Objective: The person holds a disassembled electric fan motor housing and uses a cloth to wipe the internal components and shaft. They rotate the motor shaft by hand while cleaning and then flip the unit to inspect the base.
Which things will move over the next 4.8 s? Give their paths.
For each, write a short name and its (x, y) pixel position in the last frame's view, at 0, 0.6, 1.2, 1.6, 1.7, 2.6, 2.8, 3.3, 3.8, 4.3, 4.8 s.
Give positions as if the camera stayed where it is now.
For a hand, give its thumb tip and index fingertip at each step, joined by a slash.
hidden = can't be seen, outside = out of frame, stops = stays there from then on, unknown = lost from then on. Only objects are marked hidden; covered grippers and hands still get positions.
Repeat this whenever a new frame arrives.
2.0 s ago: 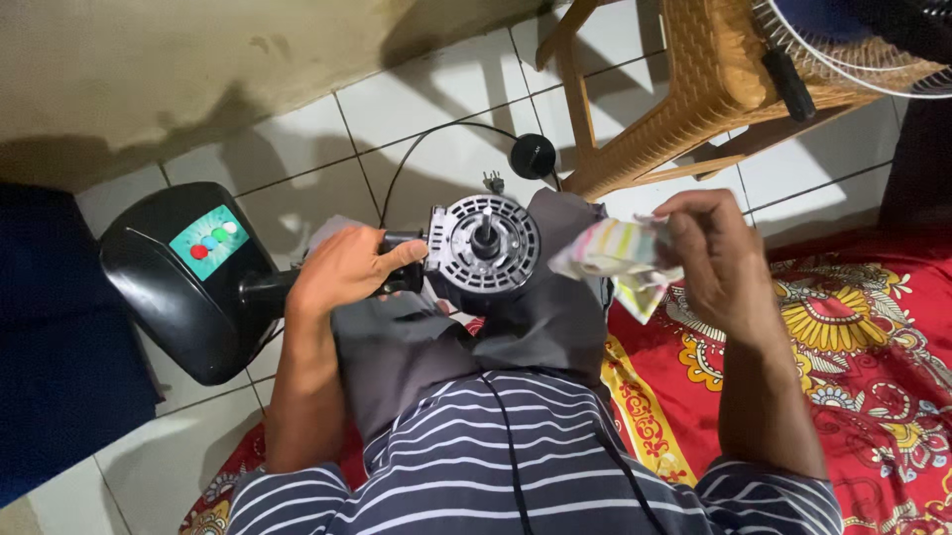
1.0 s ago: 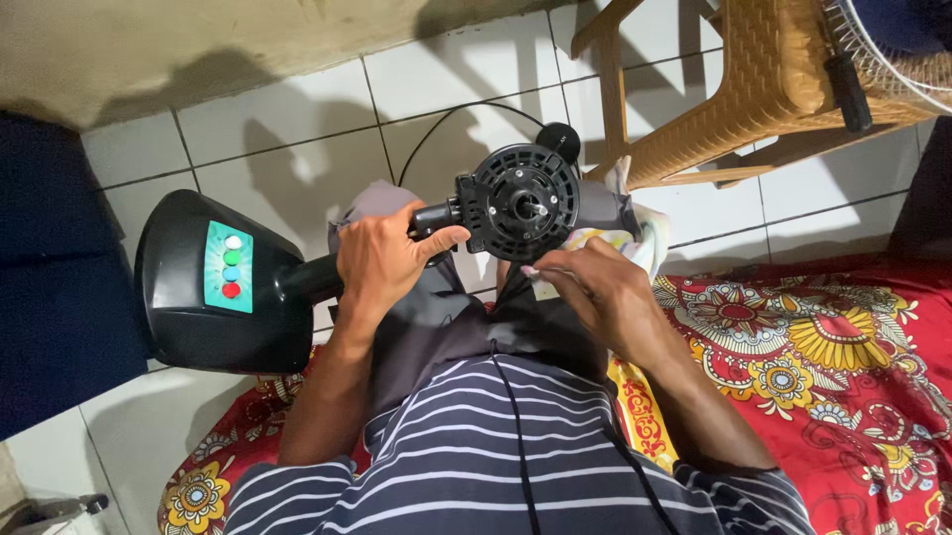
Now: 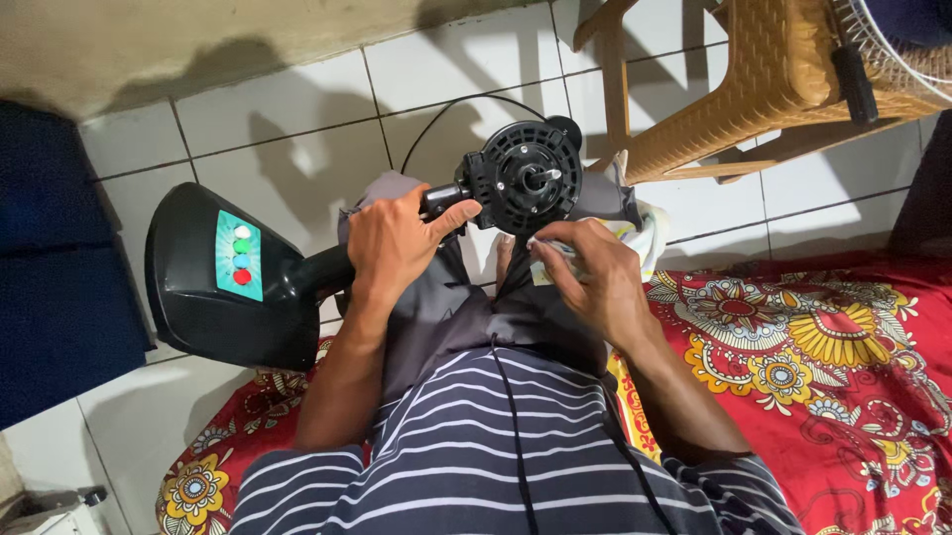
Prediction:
white cloth with colored stripes: (617, 242) (606, 241) (619, 231) (614, 233) (614, 233) (613, 229) (615, 230) (609, 233) (601, 239) (625, 231) (586, 255)
right hand: (541, 247)/(545, 231) (586, 228)/(592, 216) (563, 241)/(560, 220) (567, 249)/(550, 221) (571, 254)/(552, 221) (567, 260)/(553, 226) (555, 245)/(554, 230) (560, 249)/(547, 225) (560, 240)/(559, 215) (563, 256)/(557, 235) (608, 238)/(626, 227)

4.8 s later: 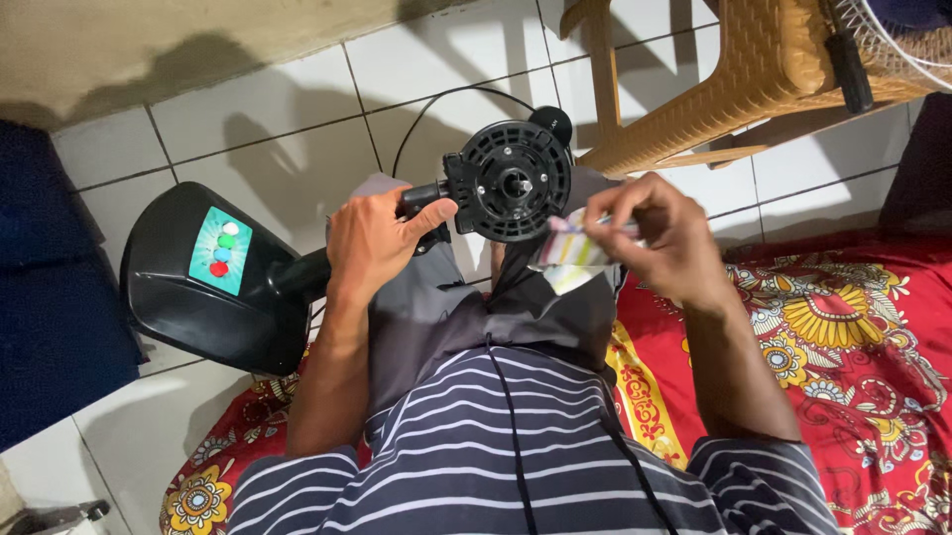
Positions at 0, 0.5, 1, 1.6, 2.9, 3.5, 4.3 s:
white cloth with colored stripes: (577, 250) (577, 249) (596, 231) (615, 223) (619, 222) (614, 223) (591, 236)
right hand: (599, 232)/(616, 221) (560, 237)/(549, 214) (539, 252)/(534, 231) (533, 251)/(533, 229) (519, 247)/(516, 223) (517, 242)/(521, 231) (559, 246)/(561, 232)

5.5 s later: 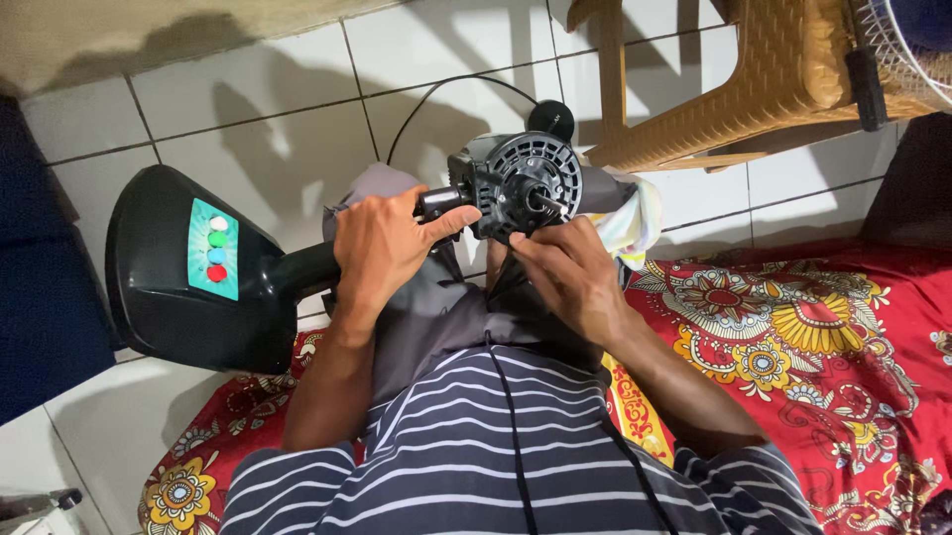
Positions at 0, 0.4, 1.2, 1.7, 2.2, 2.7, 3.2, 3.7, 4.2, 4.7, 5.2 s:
white cloth with colored stripes: (626, 226) (627, 224) (625, 226) (628, 226) (584, 257) (629, 232) (625, 230) (628, 233) (627, 233) (620, 235) (616, 236)
right hand: (522, 259)/(514, 235) (523, 246)/(524, 213) (525, 246)/(520, 231) (521, 251)/(517, 236) (591, 255)/(594, 235) (529, 251)/(525, 235) (541, 242)/(543, 225) (515, 249)/(516, 234) (518, 247)/(515, 230) (492, 252)/(489, 236) (536, 260)/(534, 241)

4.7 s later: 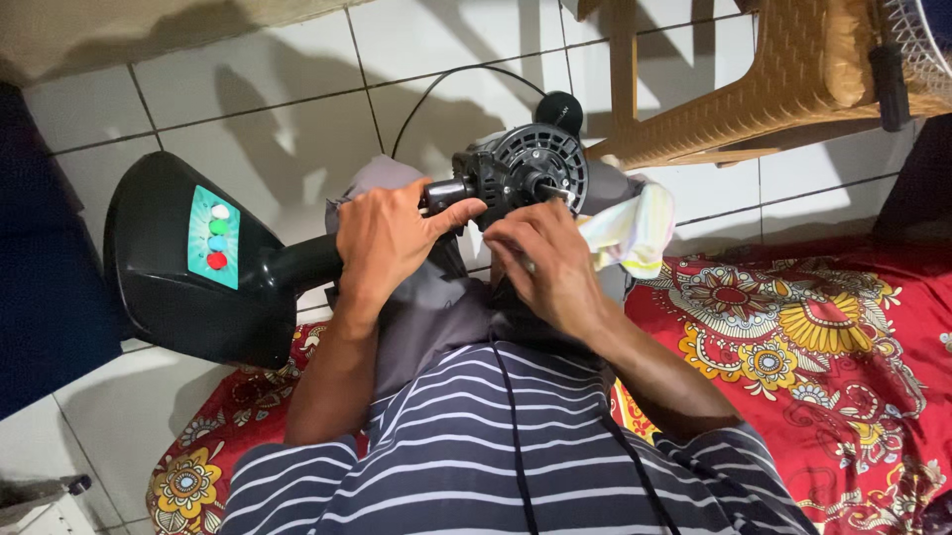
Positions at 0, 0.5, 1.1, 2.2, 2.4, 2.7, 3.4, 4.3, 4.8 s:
white cloth with colored stripes: (631, 232) (627, 232) (637, 232) (595, 250) (636, 232) (627, 236) (638, 230) stops
left hand: (486, 206)/(437, 195) (482, 208)/(439, 192) (486, 208)/(439, 191) (480, 204)/(426, 209) (480, 205)/(426, 210) (481, 203)/(428, 211) (480, 206)/(435, 198) (482, 206)/(436, 195) (477, 202)/(426, 200)
right hand: (500, 247)/(497, 231) (544, 256)/(543, 236) (523, 244)/(518, 224) (603, 238)/(599, 217) (547, 251)/(538, 225) (565, 247)/(562, 229) (532, 248)/(532, 233) (534, 248)/(535, 227) (526, 230)/(535, 221)

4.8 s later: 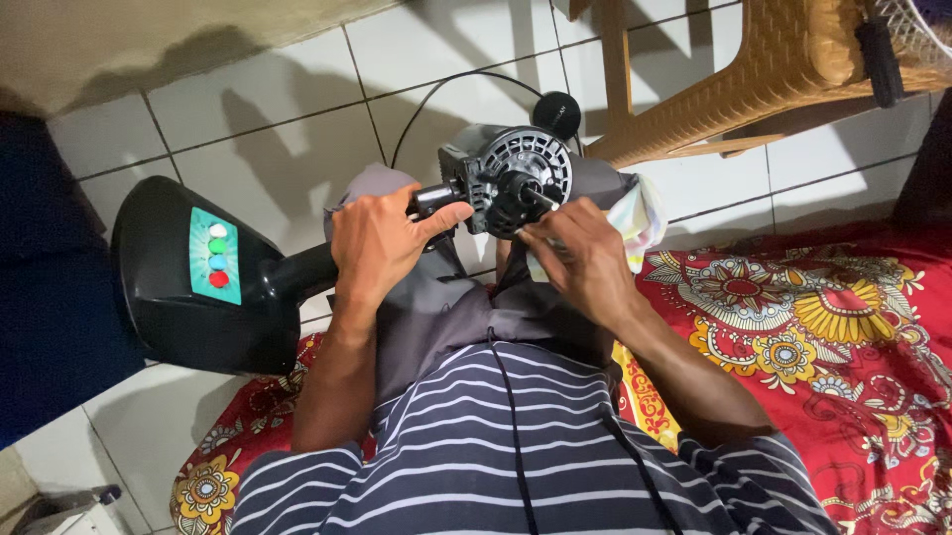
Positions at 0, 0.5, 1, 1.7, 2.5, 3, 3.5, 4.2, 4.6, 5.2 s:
black electric fan body with motor and base: (370, 238) (364, 237) (364, 236) (359, 200) (391, 205) (388, 180) (386, 132) (442, 129) (452, 125) (492, 72)
white cloth with colored stripes: (631, 224) (588, 251) (582, 247) (631, 208) hidden hidden (525, 205) stops
left hand: (469, 210)/(422, 211) (459, 199)/(422, 202) (460, 205)/(413, 215) (475, 183)/(426, 144) (498, 233)/(448, 161) (500, 187)/(456, 129) (515, 171)/(489, 96) (546, 158)/(539, 108) (520, 92)/(475, 53) (516, 91)/outside
right hand: (518, 235)/(526, 225) (627, 209)/(640, 203) (579, 213)/(579, 204) (675, 162)/(682, 157) (549, 248)/(654, 84) (550, 218)/(670, 77) (561, 158)/(556, 126) (627, 127)/(584, 108) (430, 211)/(454, 127) (585, 153)/(571, 49)

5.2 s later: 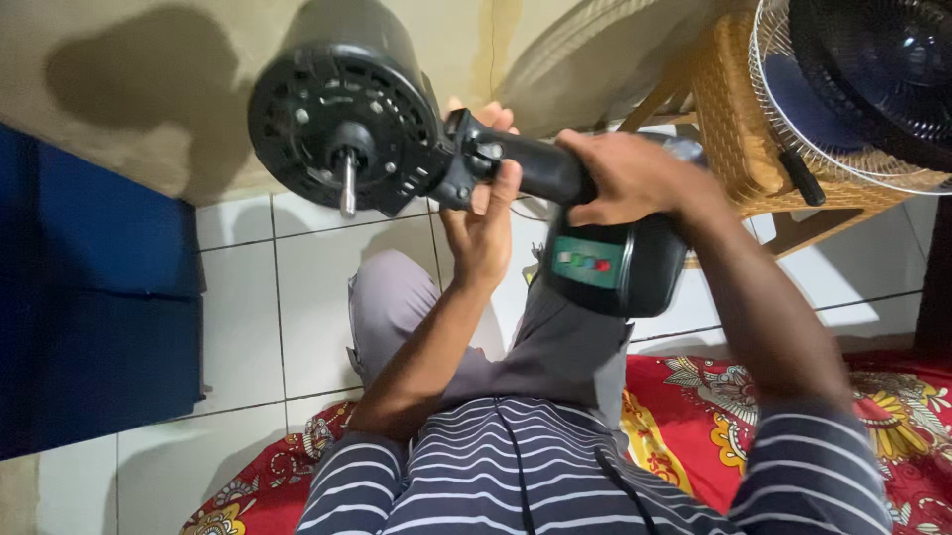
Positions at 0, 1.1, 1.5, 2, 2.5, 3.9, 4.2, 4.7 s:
black electric fan body with motor and base: (498, 160) (472, 220) (453, 226) (429, 211) (434, 206) (482, 259) (488, 232) (490, 254)
left hand: (511, 169)/(460, 114) (500, 229)/(473, 130) (475, 188)/(471, 190) (442, 167)/(436, 170) (432, 168)/(401, 138) (504, 226)/(508, 206) (517, 204)/(520, 174) (523, 253)/(534, 220)
right hand: (568, 223)/(557, 152) (497, 291)/(500, 228) (468, 294)/(458, 244) (569, 230)/(557, 207) (597, 353)/(574, 261) (520, 121)/(430, 139) (527, 68)/(452, 80) (522, 67)/(429, 31)

